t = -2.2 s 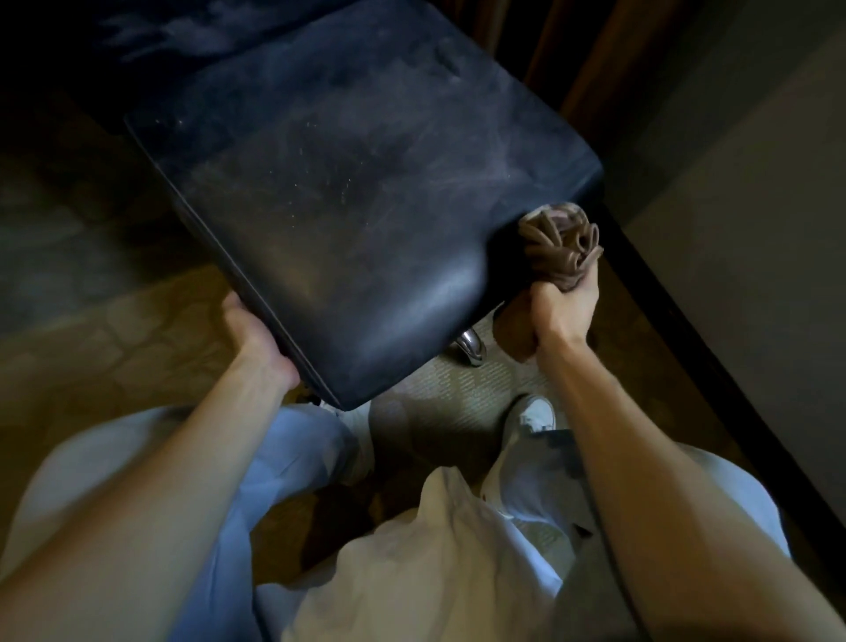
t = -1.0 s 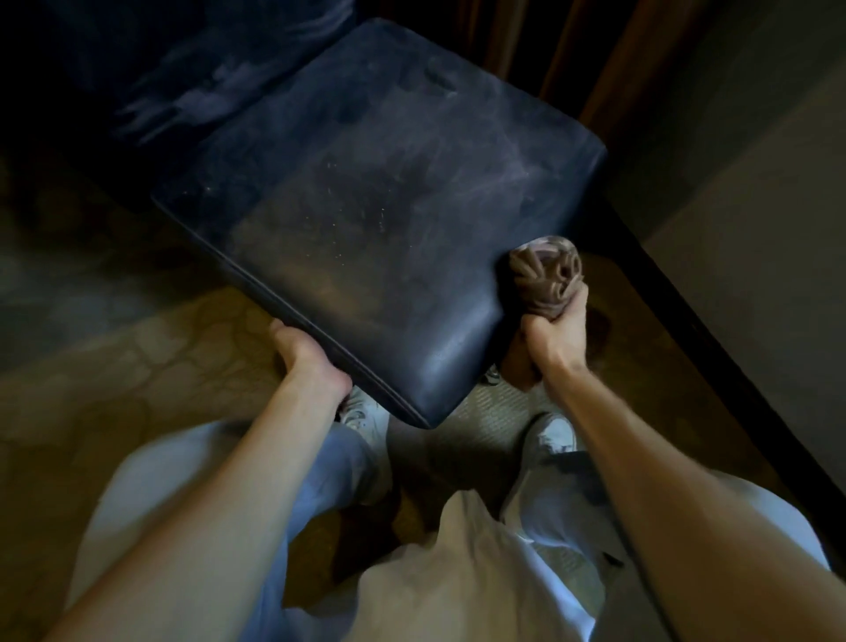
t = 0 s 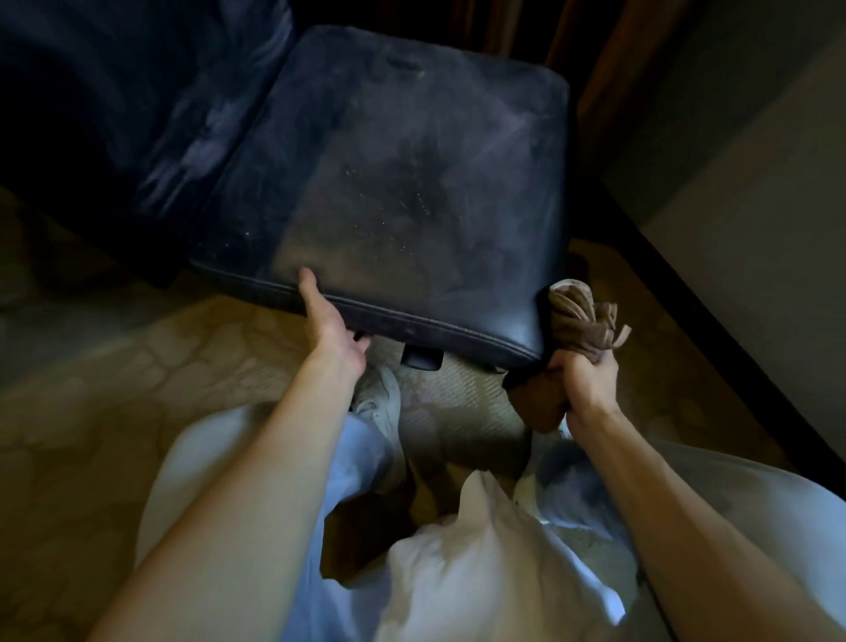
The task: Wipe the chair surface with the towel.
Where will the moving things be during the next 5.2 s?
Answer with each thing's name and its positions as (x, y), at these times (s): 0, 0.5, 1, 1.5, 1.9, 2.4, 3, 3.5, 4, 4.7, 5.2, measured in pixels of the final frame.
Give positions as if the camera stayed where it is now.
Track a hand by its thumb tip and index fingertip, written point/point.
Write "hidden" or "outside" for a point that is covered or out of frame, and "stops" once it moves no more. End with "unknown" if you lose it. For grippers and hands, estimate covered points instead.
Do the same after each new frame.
brown towel: (575, 334) (601, 325) (595, 293) (423, 303) (494, 309) (367, 338) (392, 356) (310, 379) (417, 306) (439, 291) (394, 290)
black leather swivel chair: (344, 179) (328, 173) (324, 180) (310, 184) (314, 187) (324, 189) (324, 193) (319, 197) (318, 185) (277, 206) (329, 189)
left hand: (309, 262)/(333, 286) (309, 276)/(343, 301) (231, 296)/(258, 298) (279, 327)/(336, 323) (282, 320)/(318, 324) (298, 333)/(348, 337) (290, 323)/(341, 329) (281, 335)/(310, 349) (246, 320)/(293, 327) (110, 328)/(201, 343) (57, 400)/(102, 417)
right hand: (552, 366)/(571, 335) (567, 346)/(607, 318) (552, 322)/(614, 304) (386, 363)/(438, 312) (475, 342)/(502, 304) (355, 399)/(380, 349) (376, 392)/(395, 337) (321, 404)/(305, 376) (420, 339)/(406, 307) (437, 307)/(439, 265) (390, 317)/(380, 261)

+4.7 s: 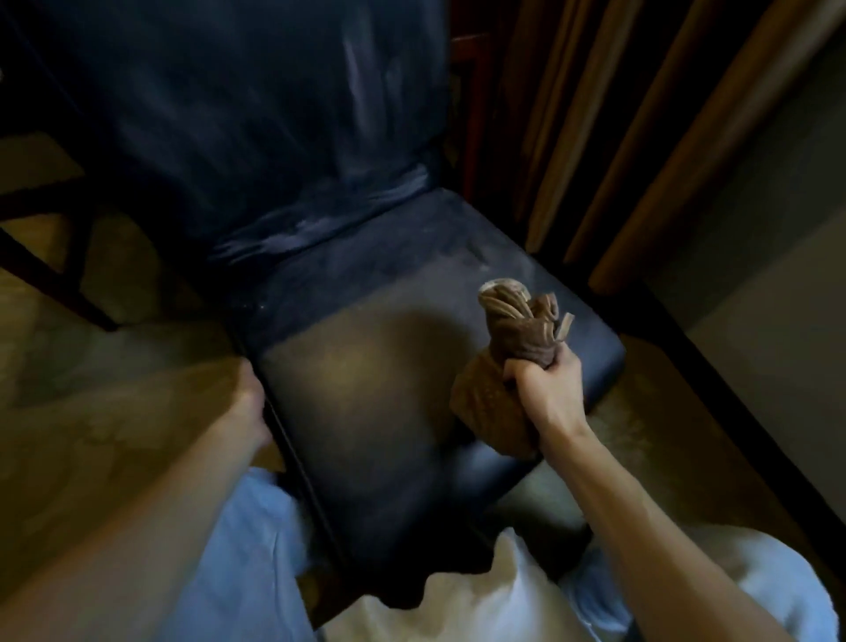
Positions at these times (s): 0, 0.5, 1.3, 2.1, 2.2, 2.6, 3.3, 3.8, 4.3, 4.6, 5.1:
brown towel: (510, 355) (480, 349) (431, 354) (380, 285) (371, 274) (442, 242) (497, 16) outside outside outside outside
black leather swivel chair: (364, 271) (409, 263) (435, 237) (433, 223) (433, 223) (433, 223) (433, 223) (433, 223) (465, 188) (452, 207) (510, 154)
left hand: (247, 349)/(303, 371) (202, 396)/(217, 418) (209, 410)/(204, 423) (19, 331)/(24, 352) outside outside outside/(17, 93) outside outside outside outside
right hand: (507, 367)/(513, 335) (473, 368)/(472, 326) (433, 376)/(432, 326) (382, 312)/(377, 242) (379, 307)/(364, 227) (450, 284)/(431, 179) (486, 72)/outside outside outside outside (239, 6)/outside

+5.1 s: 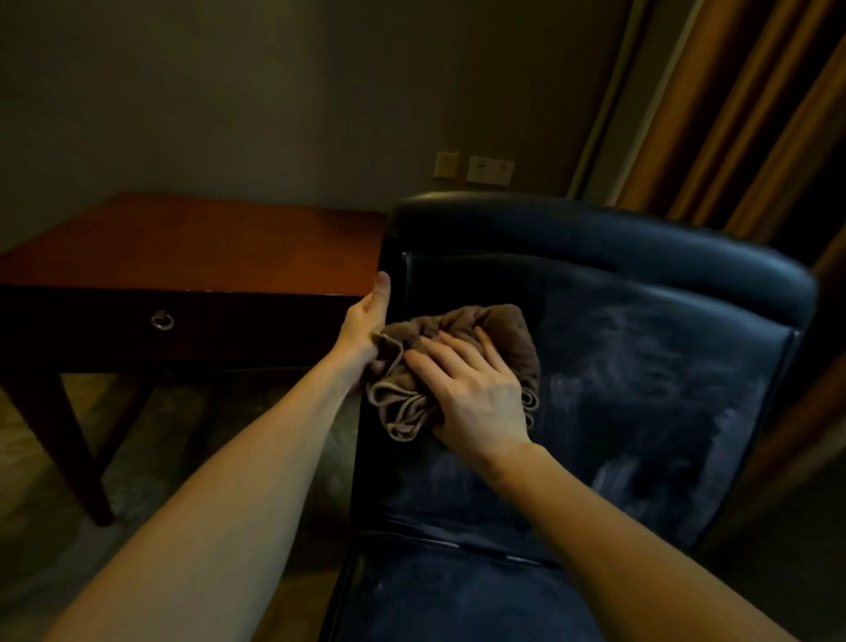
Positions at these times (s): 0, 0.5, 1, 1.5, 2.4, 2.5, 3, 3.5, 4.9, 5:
brown towel: (449, 360) (450, 274) (428, 371) (441, 377) (426, 431) (423, 452) (457, 422) (443, 415) (424, 513) (427, 531)
black leather swivel chair: (568, 443) (547, 461) (558, 443) (539, 497) (540, 448) (539, 456) (566, 446) (553, 449) (566, 457) (570, 455)
left hand: (383, 267)/(395, 295) (395, 298)/(412, 297) (374, 290)/(387, 307) (384, 286)/(391, 307) (372, 300)/(385, 305) (373, 299)/(385, 304) (381, 331)/(390, 335) (369, 399)/(387, 402) (346, 457)/(364, 452) (357, 458)/(370, 449)
right hand: (423, 396)/(414, 348) (431, 313)/(427, 234) (393, 396)/(403, 350) (419, 395)/(423, 338) (399, 439)/(406, 414) (402, 467)/(403, 440) (434, 433)/(440, 395) (417, 425)/(426, 401) (410, 542)/(396, 510) (411, 563)/(398, 527)

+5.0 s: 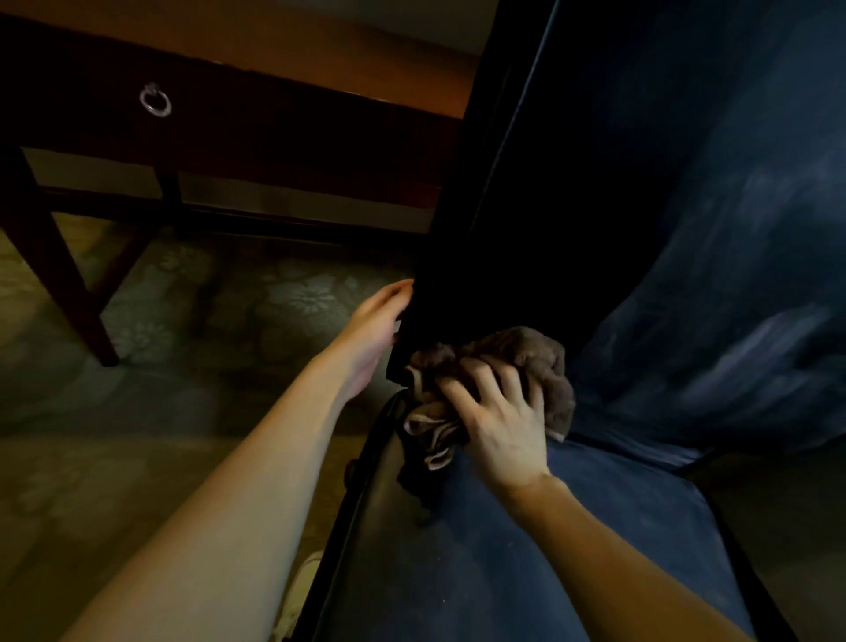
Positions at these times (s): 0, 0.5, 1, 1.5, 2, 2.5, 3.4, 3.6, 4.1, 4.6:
brown towel: (486, 384) (460, 345) (451, 387) (438, 391) (530, 402) outside (670, 217) (682, 233) (761, 107) (619, 326)
black leather swivel chair: (615, 351) (592, 359) (564, 375) (586, 373) (687, 365) (743, 316) (645, 348) (674, 358) (698, 307) (738, 243)
left hand: (408, 290)/(423, 285) (361, 269)/(408, 290) (377, 281)/(420, 296) (393, 296)/(422, 307) (433, 281)/(447, 286) outside (658, 62)/outside (653, 64)/outside (662, 39)/outside (648, 63)/outside
right hand: (462, 416)/(452, 375) (437, 370)/(433, 329) (430, 407)/(438, 368) (441, 394)/(445, 380) (548, 435)/(541, 369) outside (627, 238)/(659, 183) (651, 250)/(685, 182) (701, 141)/(749, 77) (588, 344)/(606, 294)

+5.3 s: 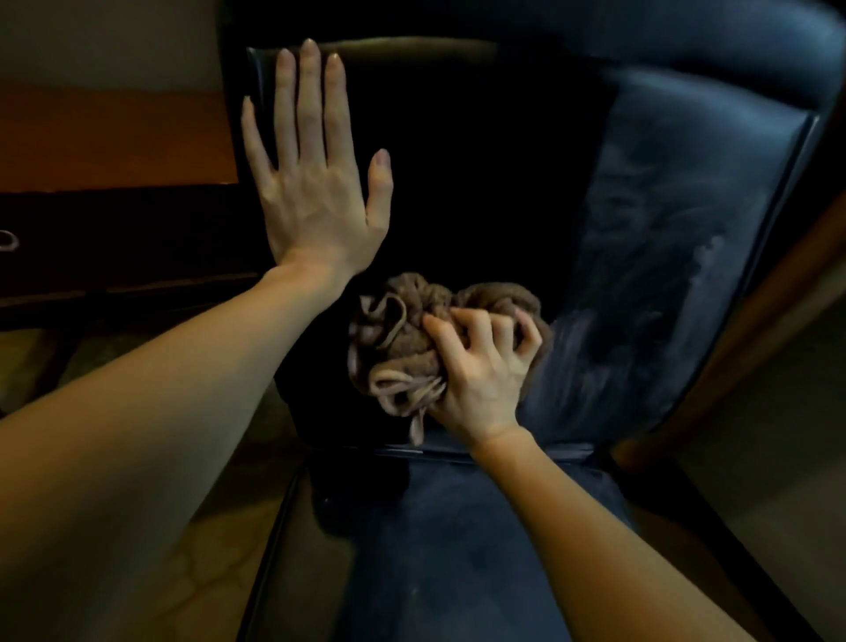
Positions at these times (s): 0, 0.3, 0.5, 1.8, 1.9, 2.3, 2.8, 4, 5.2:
brown towel: (443, 344) (434, 420) (437, 439) (414, 464) (414, 466) (407, 473) (418, 481) (582, 263) (558, 422)
black leather swivel chair: (529, 278) (499, 340) (494, 338) (471, 383) (477, 384) (472, 394) (499, 365) (493, 352) (495, 357)
left hand: (375, 142)/(316, 58) (378, 145)/(315, 56) (383, 154)/(321, 55) (379, 254)/(330, 183) (379, 254)/(329, 180) (375, 254)/(327, 183) (386, 262)/(338, 176) (476, 211)/(454, 113) (493, 189)/(470, 108)
right hand: (415, 346)/(436, 315) (429, 429)/(425, 398) (428, 436)/(423, 402) (409, 472)/(412, 433) (404, 481)/(410, 437) (399, 471)/(409, 437) (425, 497)/(440, 476) (570, 265)/(575, 227) (535, 438)/(529, 396)

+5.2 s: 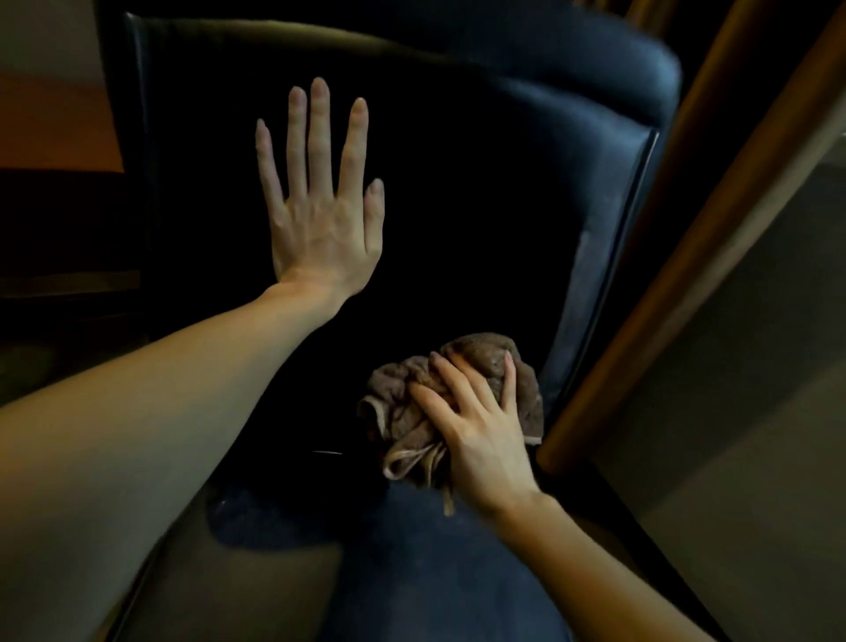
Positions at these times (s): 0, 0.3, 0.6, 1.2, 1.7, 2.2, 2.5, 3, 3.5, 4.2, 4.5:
brown towel: (449, 404) (494, 283) (453, 346) (426, 490) (400, 459) (389, 467) (390, 471) (433, 489) (638, 280) (590, 167) (553, 327)
black leather swivel chair: (383, 338) (390, 385) (364, 397) (393, 392) (390, 383) (384, 390) (381, 393) (383, 406) (408, 373) (408, 330) (407, 337)
left hand: (376, 176)/(349, 97) (395, 274)/(372, 187) (384, 303)/(372, 230) (339, 416)/(394, 342) (332, 392)/(388, 335) (331, 404)/(388, 339) (330, 402)/(388, 338) (348, 425)/(394, 345) (468, 324)/(508, 166) (506, 291)/(483, 108) (502, 289)/(484, 117)
right hand: (427, 420)/(424, 380) (501, 291)/(513, 233) (471, 359)/(457, 315) (440, 516)/(434, 456) (406, 475)/(406, 424) (389, 498)/(388, 438) (385, 474)/(388, 448) (447, 507)/(452, 462) (645, 316)/(688, 221) (594, 195)/(613, 127) (554, 345)/(562, 298)

